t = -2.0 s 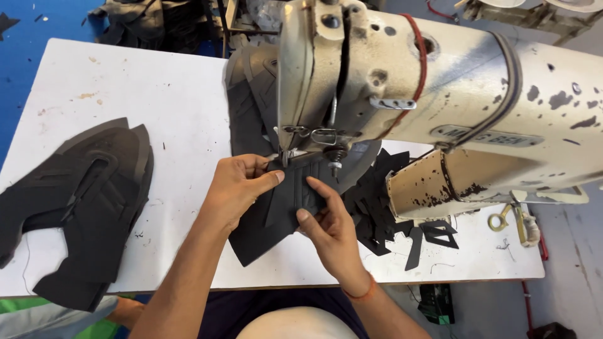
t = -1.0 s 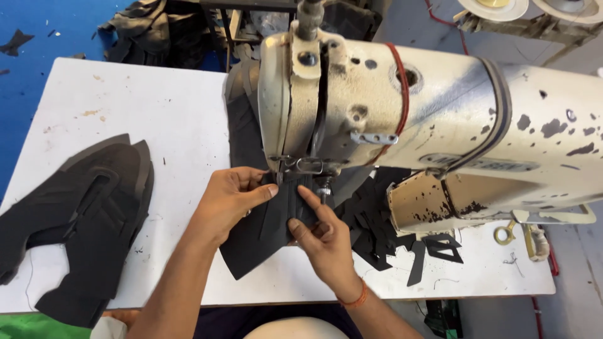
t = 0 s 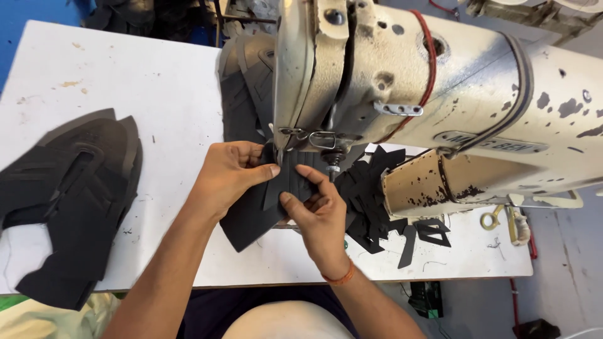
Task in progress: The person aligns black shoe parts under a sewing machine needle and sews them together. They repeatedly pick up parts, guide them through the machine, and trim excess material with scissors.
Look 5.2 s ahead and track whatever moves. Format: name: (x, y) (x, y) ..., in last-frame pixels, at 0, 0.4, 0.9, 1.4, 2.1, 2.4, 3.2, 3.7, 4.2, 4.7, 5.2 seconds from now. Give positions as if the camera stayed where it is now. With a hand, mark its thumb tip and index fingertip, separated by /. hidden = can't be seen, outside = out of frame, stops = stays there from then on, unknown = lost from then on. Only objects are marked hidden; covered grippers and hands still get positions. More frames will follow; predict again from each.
black shoe upper: (273, 184) (270, 163) (251, 139) (260, 144) (264, 144) (259, 138) (244, 179) (263, 214) (267, 206) (265, 212) (259, 210)
left hand: (276, 169)/(275, 157) (272, 177)/(270, 167) (271, 150)/(272, 138) (274, 165)/(261, 154) (270, 148)/(258, 142) (271, 149)/(253, 139) (259, 153)/(255, 143) (245, 225)/(242, 189) (250, 206)/(254, 167) (272, 171)/(268, 170) (268, 169)/(268, 160)
right hand: (285, 196)/(298, 169) (295, 191)/(299, 163) (290, 163)/(291, 162) (303, 177)/(309, 171) (286, 194)/(299, 161) (292, 187)/(297, 157) (315, 172)/(318, 165) (296, 215)/(294, 192) (296, 215)/(293, 191) (293, 216)/(290, 192) (284, 220)/(286, 189)

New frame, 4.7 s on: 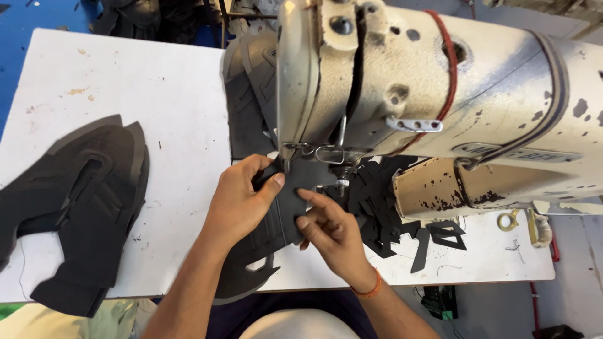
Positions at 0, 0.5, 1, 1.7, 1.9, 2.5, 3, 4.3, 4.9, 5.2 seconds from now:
black shoe upper: (273, 217) (270, 214) (264, 202) (256, 189) (242, 169) (243, 141) (238, 109) (244, 139) stops
black shoe upper: (80, 205) (80, 205) (80, 205) (80, 205) (80, 205) (80, 205) (80, 205) (80, 205) (66, 207) (22, 242)
left hand: (281, 175)/(276, 173) (276, 173)/(276, 163) (275, 174)/(269, 153) (277, 155)/(280, 137) (291, 146)/(297, 131) (272, 160)/(272, 174) (276, 144)/(280, 148) (228, 170)/(215, 147) (136, 204)/(87, 185) (36, 224)/(13, 205)
right hand: (302, 221)/(299, 196) (292, 225)/(295, 192) (300, 197)/(296, 186) (297, 190)/(294, 183) (294, 187)/(294, 178) (296, 193)/(296, 176) (319, 196)/(313, 165) (372, 246)/(383, 238) (321, 254)/(324, 246) (316, 265)/(319, 254)

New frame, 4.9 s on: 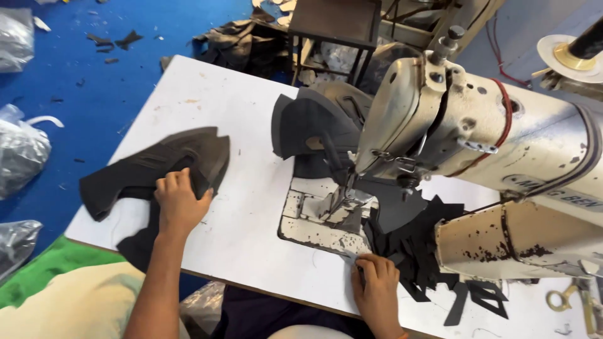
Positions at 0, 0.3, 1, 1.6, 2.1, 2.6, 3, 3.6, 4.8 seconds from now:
black shoe upper: (165, 179) (143, 190) (290, 241) (330, 271) (325, 267) (356, 274) (357, 274) (354, 272) (392, 281)
small black strip: hidden hidden hidden hidden (329, 275) (342, 291) (347, 292) (347, 293) (374, 302)
left hand: (208, 192)/(180, 167) (153, 180)/(143, 164) (258, 269)/(255, 258) (310, 289)/(310, 274) (328, 282)/(331, 270) (326, 300)/(332, 281) (335, 301)/(335, 281) (335, 307)/(337, 284) (364, 313)/(363, 303)
right hand: (355, 271)/(359, 263) (351, 274)/(356, 265) (410, 249)/(412, 234) (451, 240)/(448, 228) (347, 308)/(335, 294) (353, 304)/(350, 282) (352, 307)/(358, 291) (356, 307)/(364, 296) (384, 315)/(391, 279)

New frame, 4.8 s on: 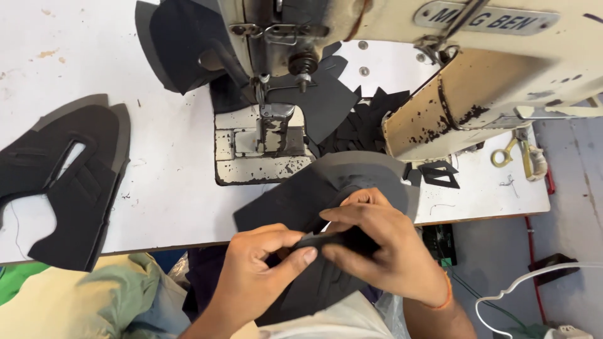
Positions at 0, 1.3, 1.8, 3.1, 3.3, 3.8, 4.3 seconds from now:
black shoe upper: (207, 57) (207, 57) (207, 57) (160, 71) (198, 33) (210, 10) (210, 10)
black shoe upper: (325, 218) (273, 143) (281, 140) (260, 139) (261, 139) (271, 140) (266, 142)
small black strip: (320, 241) (263, 148) (266, 148) (255, 142) (255, 140) (260, 140) (262, 145)
left hand: (314, 253)/(313, 243) (264, 115)/(265, 114) (268, 120)/(268, 116) (259, 115)/(260, 110) (261, 112)/(261, 97) (260, 120)/(255, 122) (261, 122)/(260, 119)
right hand: (332, 251)/(331, 213) (289, 123)/(281, 99) (521, 110)/(526, 119) (253, 93)/(220, 44) (263, 64)/(250, 22) (334, 113)/(335, 100) (272, 155)/(287, 137)

